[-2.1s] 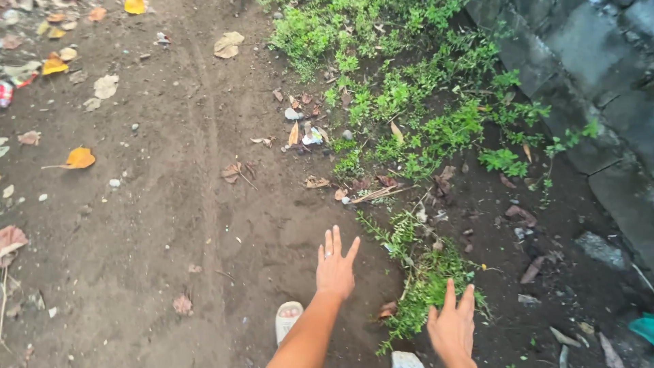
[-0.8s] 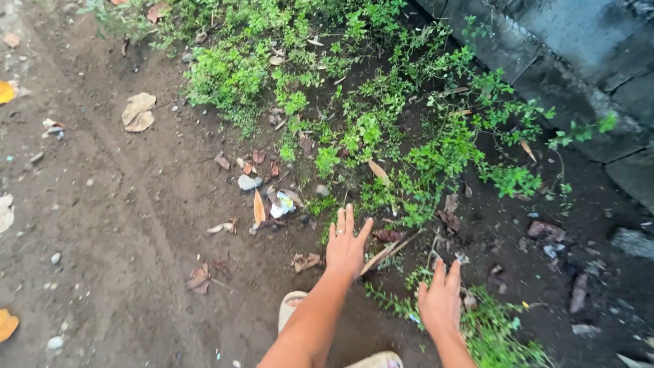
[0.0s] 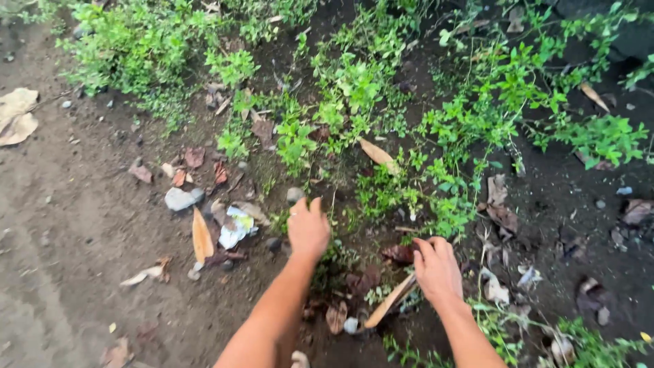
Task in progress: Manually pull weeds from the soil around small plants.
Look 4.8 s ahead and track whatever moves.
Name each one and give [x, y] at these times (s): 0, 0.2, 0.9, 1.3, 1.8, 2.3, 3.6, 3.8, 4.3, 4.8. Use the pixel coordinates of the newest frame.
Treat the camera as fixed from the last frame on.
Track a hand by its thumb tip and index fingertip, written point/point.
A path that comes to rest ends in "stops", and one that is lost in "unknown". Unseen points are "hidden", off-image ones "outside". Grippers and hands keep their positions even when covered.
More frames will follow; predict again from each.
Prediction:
long thin wooden stick: [416, 283] [416, 283] [416, 279] [454, 309] [448, 306] stops
long pale dried husk: [389, 302] [389, 302] [378, 310] [459, 336] [456, 319] stops
dark green weed tuft: [329, 268] [329, 268] [309, 276] [364, 314] hidden hidden hidden hidden hidden hidden
left hand: [325, 216]/[317, 198] [328, 204]/[312, 192] [324, 244]/[324, 238] [393, 300]/[397, 295] [431, 294]/[421, 276] [293, 193]/[303, 171] [326, 219]/[320, 209] [325, 217]/[315, 209] [325, 215]/[320, 214] [338, 189]/[357, 168]
right hand: [417, 252]/[419, 239] [407, 231]/[407, 221] [407, 300]/[393, 286] [488, 324]/[489, 321] [510, 274]/[512, 266] [516, 274]/[519, 266] [494, 267]/[496, 261] [499, 275]/[501, 268] [502, 282]/[502, 276] [497, 280]/[498, 275]

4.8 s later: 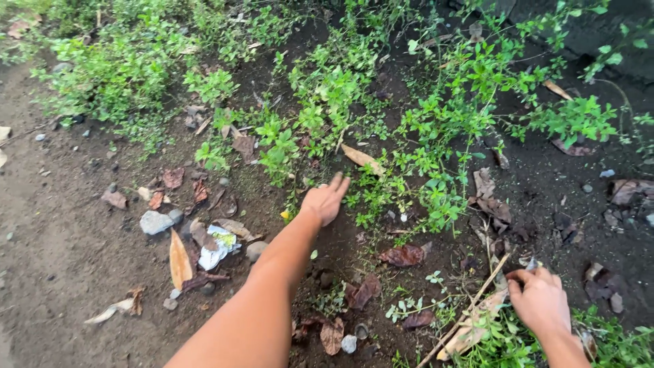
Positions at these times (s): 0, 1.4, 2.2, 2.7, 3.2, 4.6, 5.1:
small leafy weed sprig: [396, 186] [381, 200] hidden hidden hidden hidden hidden
wispy green weed stems: hidden hidden hidden hidden hidden [408, 203] [518, 215]
left hand: [332, 201]/[350, 178] [324, 184]/[325, 182] [311, 173]/[314, 185] [360, 253]/[351, 251] [381, 193]/[373, 190] [403, 211]/[398, 213] [428, 235]/[422, 234]
right hand: [511, 282]/[510, 277] [417, 202]/[419, 202] [426, 213]/[431, 203] [412, 212]/[416, 199] [458, 221]/[453, 217] [403, 203]/[399, 200] [462, 234]/[459, 222]

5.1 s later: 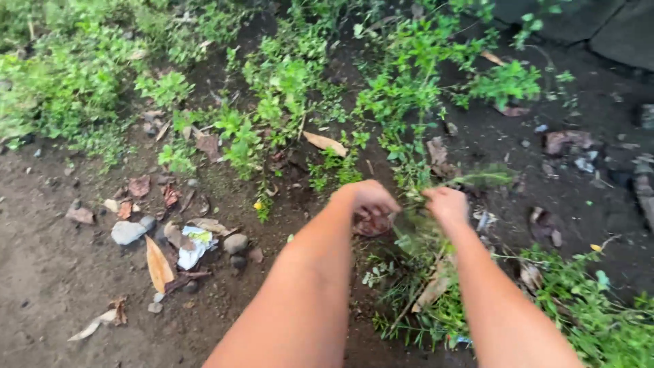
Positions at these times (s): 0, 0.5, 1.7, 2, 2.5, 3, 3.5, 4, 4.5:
left hand: [398, 210]/[392, 210] [366, 169]/[368, 162] [362, 161]/[362, 168] [365, 164]/[370, 174] [368, 169]/[369, 174] [374, 168]/[368, 178] [370, 170]/[362, 175] [372, 179]/[370, 181] [376, 170]/[370, 174]
right hand: [429, 205]/[425, 195] [442, 196]/[447, 198] [372, 165]/[387, 165] [370, 169]/[383, 167] [374, 175]/[375, 176] [381, 183]/[373, 181] [374, 172]/[365, 178] [373, 177]/[373, 179] [377, 169]/[375, 174]

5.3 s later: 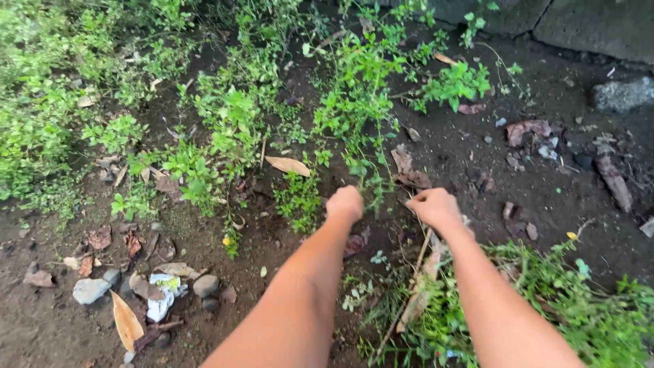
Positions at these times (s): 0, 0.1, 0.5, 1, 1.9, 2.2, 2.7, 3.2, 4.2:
tan pointed dry leaf: [288, 166] [288, 166] [288, 166] [288, 166] [288, 166] [288, 166] [288, 166] [284, 161] [301, 156]
bushy bright green weed clump: [298, 200] [298, 200] [298, 200] [298, 200] [298, 200] [298, 200] [298, 200] [300, 200] [313, 202]
left hand: [357, 200]/[354, 201] [366, 193]/[358, 198] [359, 180]/[359, 184] [360, 183]/[359, 187] [363, 190]/[362, 195] [367, 197]/[366, 200] [332, 172]/[331, 168] [317, 173]/[309, 165] [326, 164]/[327, 168]
right hand: [409, 204]/[416, 203] [396, 202]/[400, 200] [383, 174]/[388, 172] [394, 156]/[390, 158] [366, 168]/[361, 169] [368, 182]/[360, 178] [445, 196]/[451, 204] [372, 153]/[370, 150] [329, 161]/[329, 163]

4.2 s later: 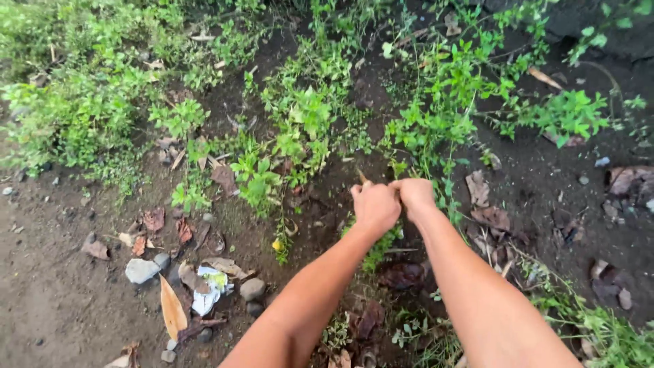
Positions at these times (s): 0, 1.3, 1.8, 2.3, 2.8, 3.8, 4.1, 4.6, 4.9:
tan pointed dry leaf: [363, 179] [420, 277] stops
left hand: [392, 194]/[391, 198] [377, 228]/[382, 228] [344, 222]/[342, 213] [382, 229]/[369, 216] [358, 220]/[356, 219] [357, 232]/[355, 232] [359, 216]/[353, 213] [374, 227]/[372, 220] [375, 228]/[375, 215]
right hand: [392, 186]/[391, 188] [399, 186]/[408, 175] [381, 204]/[382, 198] [377, 212]/[377, 205] [386, 210]/[386, 203] [400, 219]/[398, 216] [393, 218]/[391, 215] [414, 212]/[414, 207] [411, 230]/[411, 225]

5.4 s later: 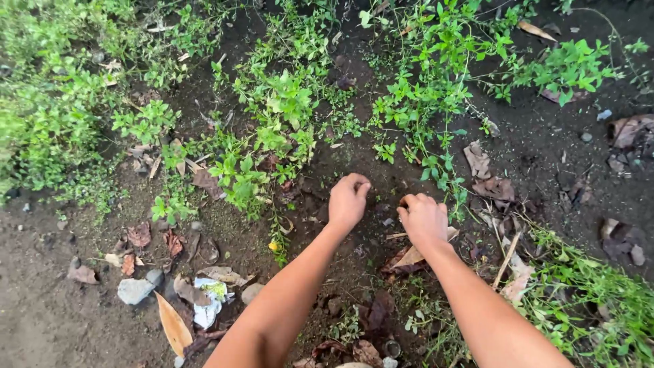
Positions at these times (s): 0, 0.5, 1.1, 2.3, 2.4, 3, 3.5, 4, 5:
left hand: [367, 186]/[365, 184] [380, 201]/[380, 197] [362, 176]/[360, 176] [311, 176]/[311, 172] [321, 181]/[320, 175] [329, 181]/[326, 180] [330, 181]/[328, 180] [322, 185]/[319, 183] [344, 172]/[339, 167]
right hand: [399, 211]/[404, 204] [412, 204]/[411, 201] [397, 191]/[401, 188] [372, 220]/[379, 220] [369, 221]/[377, 222] [371, 228]/[378, 228] [366, 224]/[372, 226] [372, 220]/[378, 221] [420, 189]/[409, 169]

